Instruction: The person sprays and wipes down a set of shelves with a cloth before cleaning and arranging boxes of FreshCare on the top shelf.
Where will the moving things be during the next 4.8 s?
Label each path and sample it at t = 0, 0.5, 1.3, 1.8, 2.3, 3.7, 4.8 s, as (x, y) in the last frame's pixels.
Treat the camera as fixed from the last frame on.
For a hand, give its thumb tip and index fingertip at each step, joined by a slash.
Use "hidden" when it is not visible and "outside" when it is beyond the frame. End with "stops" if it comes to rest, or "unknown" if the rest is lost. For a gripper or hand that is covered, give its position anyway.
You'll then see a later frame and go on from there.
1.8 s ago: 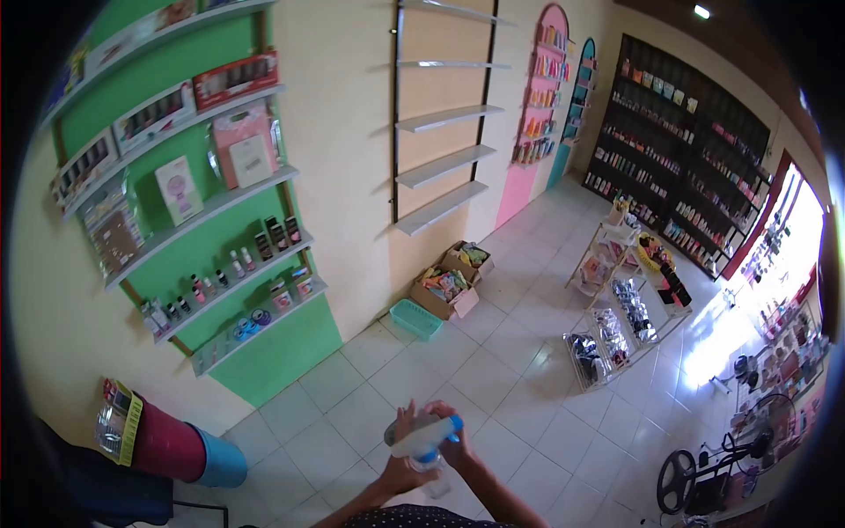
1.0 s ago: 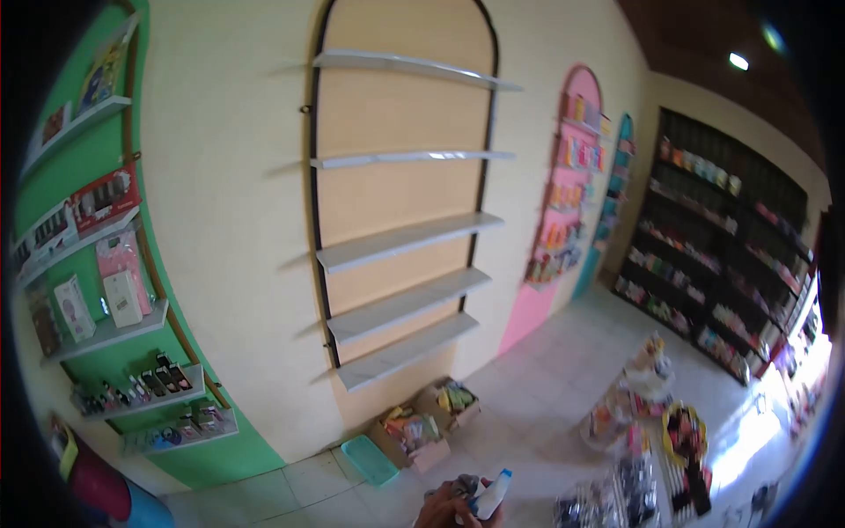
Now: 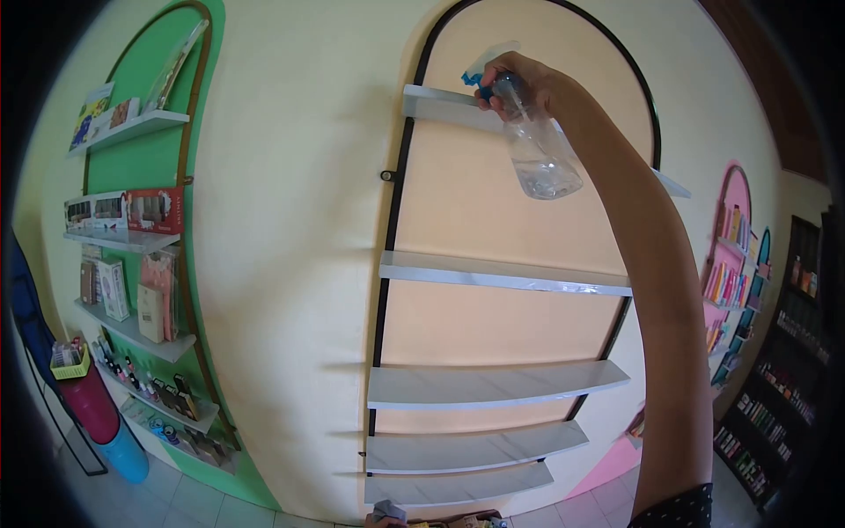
clear spray bottle with blue trigger: (529, 135) (615, 176) (673, 219) (699, 235) (622, 277) (660, 296) (566, 416)
gray cloth: (387, 511) (417, 498) (455, 489) (457, 491) (455, 506) (466, 510) (461, 513)
left hand: (405, 526)/(399, 524) (436, 512)/(428, 509) (471, 503)/(464, 500) (472, 505)/(465, 503) (475, 515)/(464, 510) (481, 517)/(474, 516) (475, 521)/(467, 519)
right hand: (482, 76)/(482, 89) (579, 130)/(578, 134) (665, 180)/(660, 182) (695, 200)/(690, 200) (597, 238)/(579, 238) (640, 278)/(630, 282) (557, 398)/(540, 383)

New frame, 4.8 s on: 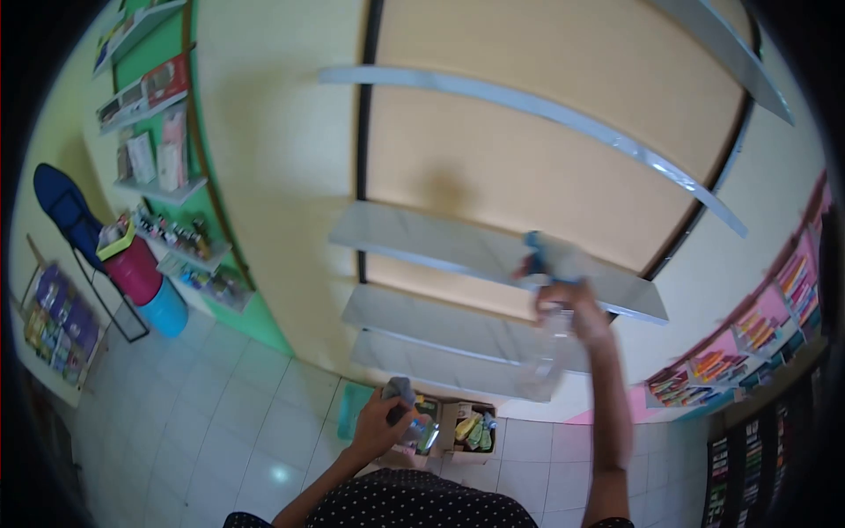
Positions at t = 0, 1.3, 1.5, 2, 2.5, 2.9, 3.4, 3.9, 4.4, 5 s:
clear spray bottle with blue trigger: (552, 327) (504, 341) (533, 339) (599, 358) (629, 367) (611, 387) (548, 406) (524, 396) (471, 391) (356, 365)
gray cloth: (401, 400) (393, 405) (398, 409) (417, 419) (424, 437) (417, 448) (427, 456) (373, 430) (326, 417) (285, 412)
left hand: (412, 416)/(406, 409) (403, 419)/(399, 414) (409, 421)/(405, 417) (423, 430)/(417, 429) (432, 448)/(427, 446) (424, 457)/(419, 455) (430, 457)/(423, 456) (378, 440)/(375, 439) (333, 426)/(330, 425) (295, 423)/(294, 422)
right hand: (547, 295)/(533, 263) (494, 317)/(500, 300) (524, 318)/(527, 306) (594, 331)/(596, 320) (629, 340)/(631, 331) (612, 365)/(616, 355) (547, 378)/(552, 373) (517, 379)/(522, 371) (474, 375)/(477, 369) (354, 345)/(361, 335)

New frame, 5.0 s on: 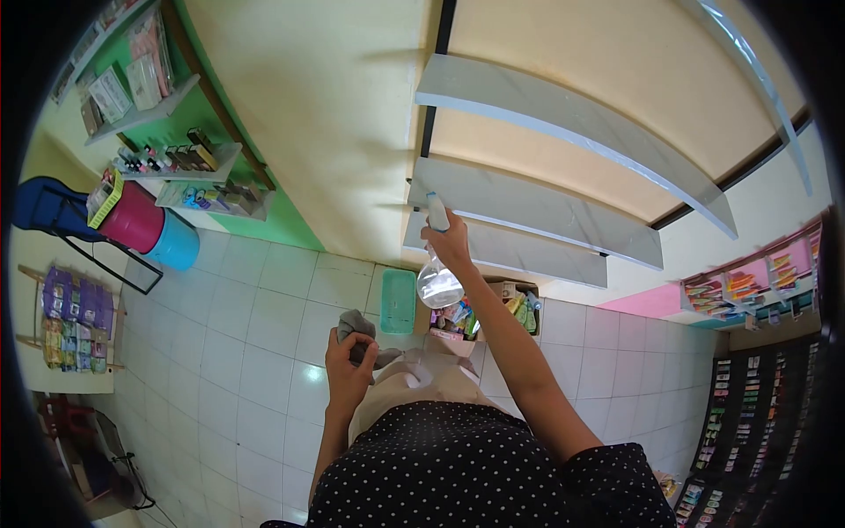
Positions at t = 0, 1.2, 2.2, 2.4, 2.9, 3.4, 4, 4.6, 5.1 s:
clear spray bottle with blue trigger: (438, 259) (534, 295) (669, 430) (685, 460) (664, 479) (671, 477) hidden hidden hidden
gray cloth: (359, 335) (418, 345) (582, 371) (597, 370) (598, 379) (636, 381) (790, 295) (747, 51) hidden
left hand: (375, 347)/(372, 345) (432, 359)/(427, 358) (579, 383)/(577, 379) (593, 382)/(591, 378) (595, 391)/(593, 387) (633, 391)/(633, 390) (777, 305)/(785, 276) unknown
right hand: (424, 233)/(429, 219) (524, 282)/(525, 278) (638, 428)/(639, 438) (664, 468)/(660, 481) (651, 487)/(647, 504) (627, 417)/(634, 415) (809, 297)/(796, 279) (766, 148)/(768, 120) unknown

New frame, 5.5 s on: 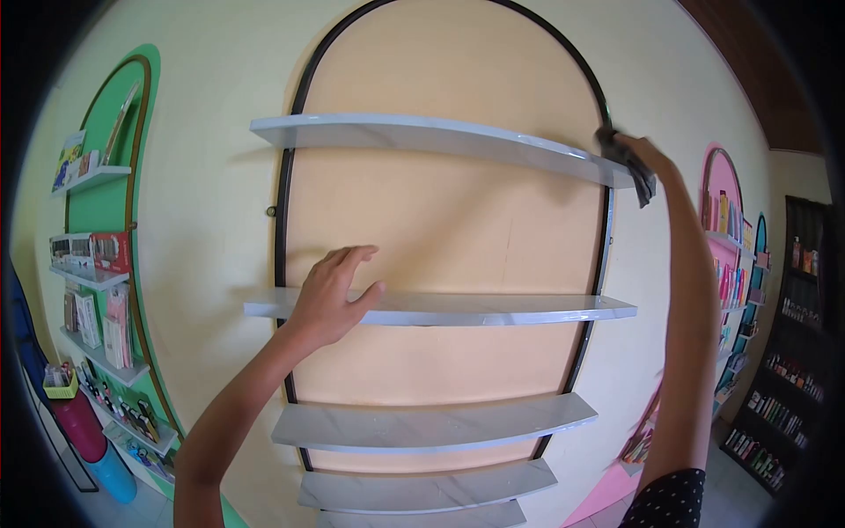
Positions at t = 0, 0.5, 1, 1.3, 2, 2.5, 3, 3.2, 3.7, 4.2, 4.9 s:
gray cloth: (626, 158) (538, 129) (448, 108) (399, 112) (331, 100) (307, 105) (326, 106) (306, 101) (321, 102) (278, 106) (549, 129)
left hand: (379, 287)/(375, 251) (361, 266)/(350, 256) (363, 277)/(347, 267) (361, 280)/(344, 272) stops
right hand: (614, 136)/(622, 150) (524, 124)/(534, 136) (445, 108)/(451, 122) (398, 114)/(413, 128) (318, 105)/(339, 110) (289, 107)/(309, 116) (307, 110)/(327, 117) (309, 104)/(327, 110) (315, 103)/(332, 109) (276, 109)/(289, 112) (549, 134)/(545, 141)

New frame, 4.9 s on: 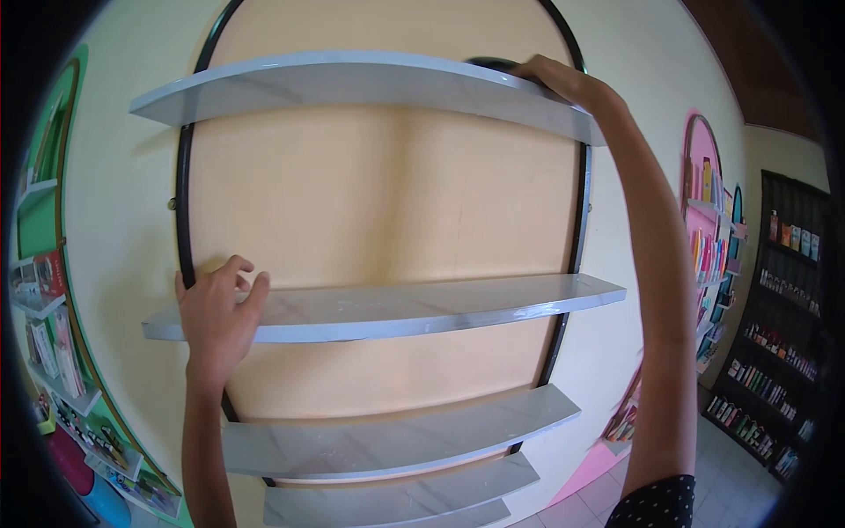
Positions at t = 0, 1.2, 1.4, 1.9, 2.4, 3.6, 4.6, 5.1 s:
gray cloth: (508, 69) (378, 51) (417, 62) (266, 92) (192, 114) (184, 239) (541, 506) outside
left hand: (260, 279)/(247, 277) (256, 276)/(247, 275) (260, 277)/(246, 275) (262, 282)/(244, 280) (263, 281)/(246, 291) (257, 284)/(249, 301) (359, 506)/(342, 482) outside
right hand: (509, 73)/(504, 85) (356, 64)/(368, 48) (407, 79)/(393, 58) (292, 126)/(257, 104) (215, 147)/(191, 129) (207, 243)/(177, 239) (591, 495)/(577, 489) unknown

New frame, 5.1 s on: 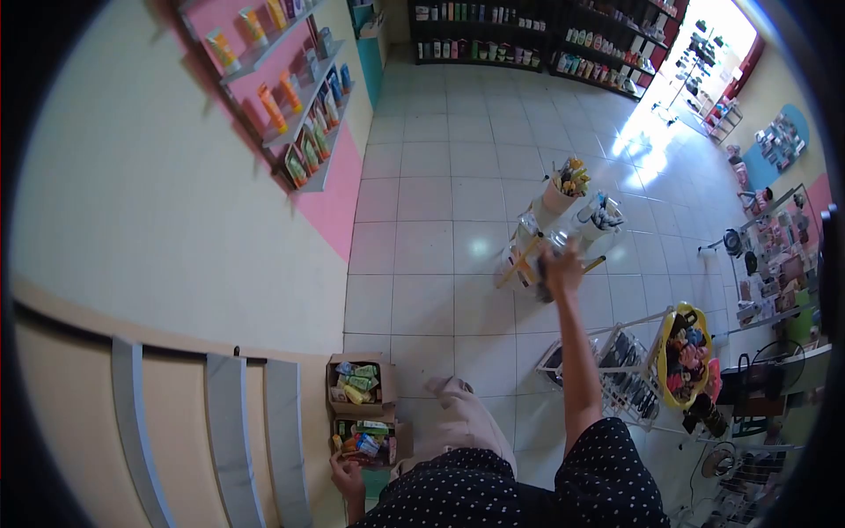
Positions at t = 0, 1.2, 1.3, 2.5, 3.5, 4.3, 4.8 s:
clear spray bottle with blue trigger: (576, 232) outside hidden hidden outside outside outside
gray cloth: (545, 275) outside outside hidden hidden hidden hidden
left hand: (351, 464)/(339, 454) outside outside unknown
right hand: (543, 247)/(563, 244) outside outside unknown

